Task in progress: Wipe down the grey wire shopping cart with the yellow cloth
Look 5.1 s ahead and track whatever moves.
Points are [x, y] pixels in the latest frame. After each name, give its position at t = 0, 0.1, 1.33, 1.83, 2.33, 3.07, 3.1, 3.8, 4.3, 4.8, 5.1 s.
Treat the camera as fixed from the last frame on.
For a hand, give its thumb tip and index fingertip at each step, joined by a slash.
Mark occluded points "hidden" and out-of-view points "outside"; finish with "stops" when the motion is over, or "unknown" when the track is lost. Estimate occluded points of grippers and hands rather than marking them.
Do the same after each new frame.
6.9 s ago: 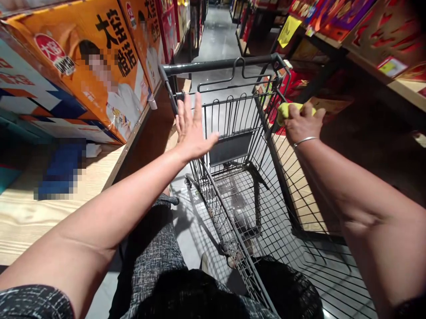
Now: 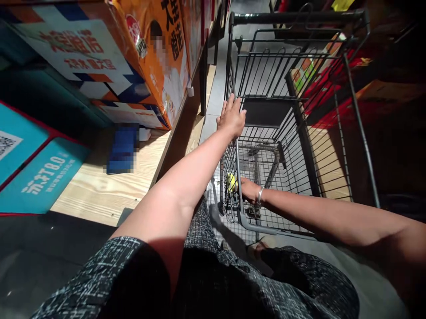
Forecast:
grey wire shopping cart: [283, 137] [284, 138] [283, 139] [276, 138] [277, 139] [276, 141] [276, 140] [290, 171] [299, 175] [357, 201] [360, 199]
yellow cloth: [232, 183] [238, 175] hidden [329, 172] [257, 217] [263, 218] [264, 218] [274, 219] [325, 236] outside [401, 169]
left hand: [246, 111]/[244, 95] [244, 112]/[244, 97] [244, 146]/[244, 121] [245, 144]/[244, 122] [247, 143]/[247, 122] [246, 144]/[249, 122] [246, 145]/[248, 123] [257, 174]/[253, 153] [285, 204]/[268, 173] [393, 246]/[366, 189] [278, 123]/[282, 87]
right hand: [229, 190]/[226, 182] [235, 183]/[231, 173] unknown

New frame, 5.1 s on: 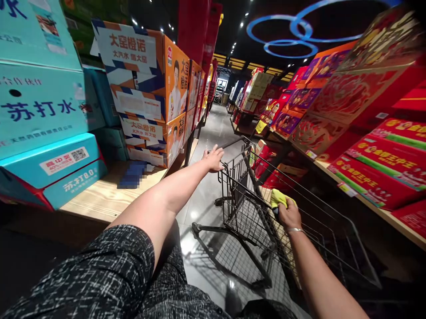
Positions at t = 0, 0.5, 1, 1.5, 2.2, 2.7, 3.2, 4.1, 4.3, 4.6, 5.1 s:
grey wire shopping cart: [266, 213] [273, 207] [265, 206] [266, 204] [271, 204] [278, 206] [275, 205] [267, 201] [264, 199] [260, 200] [248, 197]
yellow cloth: [280, 198] [286, 204] [287, 201] [253, 187] [228, 198] [236, 194] [240, 217] [283, 201] [274, 200] [237, 194] [254, 202]
left hand: [225, 170]/[226, 156] [222, 181]/[222, 174] [224, 199]/[228, 195] [224, 186]/[224, 175] [219, 186]/[224, 175] [223, 187]/[224, 178] [226, 186]/[224, 181] [238, 195]/[233, 189] [232, 187]/[225, 185] [218, 183]/[210, 184] [209, 191]/[207, 194]
right hand: [279, 204]/[279, 198] [289, 209]/[288, 203] [290, 205]/[288, 200] [253, 199]/[269, 183] [228, 209]/[222, 203] [235, 202]/[229, 192] [240, 221]/[233, 218] [283, 210]/[279, 197] [274, 208]/[271, 196] [242, 206]/[236, 191] [254, 212]/[252, 196]

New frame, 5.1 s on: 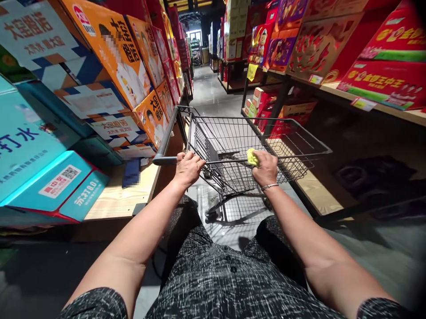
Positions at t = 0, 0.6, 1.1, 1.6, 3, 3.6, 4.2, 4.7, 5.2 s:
grey wire shopping cart: [243, 155] [241, 155] [244, 153] [242, 151] [231, 149] [234, 147] [235, 144] [233, 144] [237, 143]
yellow cloth: [253, 157] [234, 192] [229, 159] [236, 186] [240, 163] [255, 163] [255, 174] [246, 151] [300, 153]
left hand: [202, 163]/[203, 167] [204, 167]/[203, 165] [215, 167]/[210, 164] [222, 171]/[221, 164] [225, 171]/[229, 160] [222, 161]/[228, 155] [221, 157]/[227, 151] [236, 163]/[240, 150] [244, 161]/[246, 153]
right hand: [256, 167]/[249, 152] [235, 197]/[229, 198] [232, 169]/[224, 169] [244, 188]/[235, 189] [241, 174]/[233, 170] [258, 170]/[251, 166] [261, 180]/[253, 177] [254, 160]/[248, 148] [306, 161]/[300, 151]

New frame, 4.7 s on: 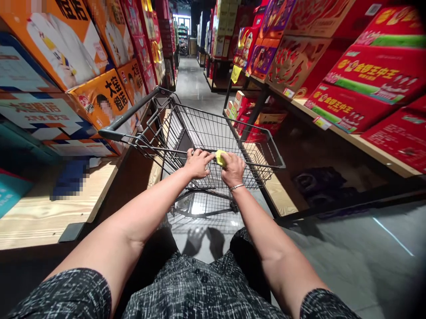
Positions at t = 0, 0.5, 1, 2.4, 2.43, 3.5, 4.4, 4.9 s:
grey wire shopping cart: [208, 149] [212, 148] [212, 143] [214, 148] [214, 148] [211, 142] [214, 137] [207, 135]
yellow cloth: [221, 158] [270, 163] [249, 162] [258, 168] [258, 171] [238, 164] [261, 167] [238, 168]
left hand: [209, 171]/[215, 156] [217, 168]/[220, 159] [215, 162]/[215, 151] [233, 168]/[236, 157] [235, 170]/[239, 158] [222, 160]/[228, 159] [226, 156]/[228, 156] [219, 172]/[232, 161]
right hand: [228, 168]/[223, 154] [274, 171]/[270, 162] [254, 170]/[249, 159] [255, 178]/[249, 172] [255, 179]/[249, 174] [244, 175]/[234, 167] [267, 174]/[259, 164] [241, 180]/[234, 171]

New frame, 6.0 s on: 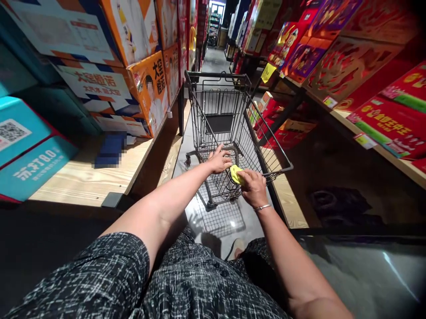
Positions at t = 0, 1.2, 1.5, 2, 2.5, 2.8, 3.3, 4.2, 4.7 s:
yellow cloth: [236, 174] [253, 172] [242, 172] [219, 175] [211, 198] [228, 177] [222, 197] [229, 173] [223, 196]
left hand: [231, 164]/[231, 166] [217, 168]/[203, 145] [210, 166]/[199, 143] [207, 164]/[198, 143] unknown
right hand: [246, 185]/[237, 172] [259, 179]/[252, 170] [246, 182]/[241, 170] [216, 184]/[209, 179] [211, 205]/[204, 205] [226, 187]/[218, 183] [222, 203]/[215, 201] [226, 184]/[217, 180] [221, 201]/[215, 201]

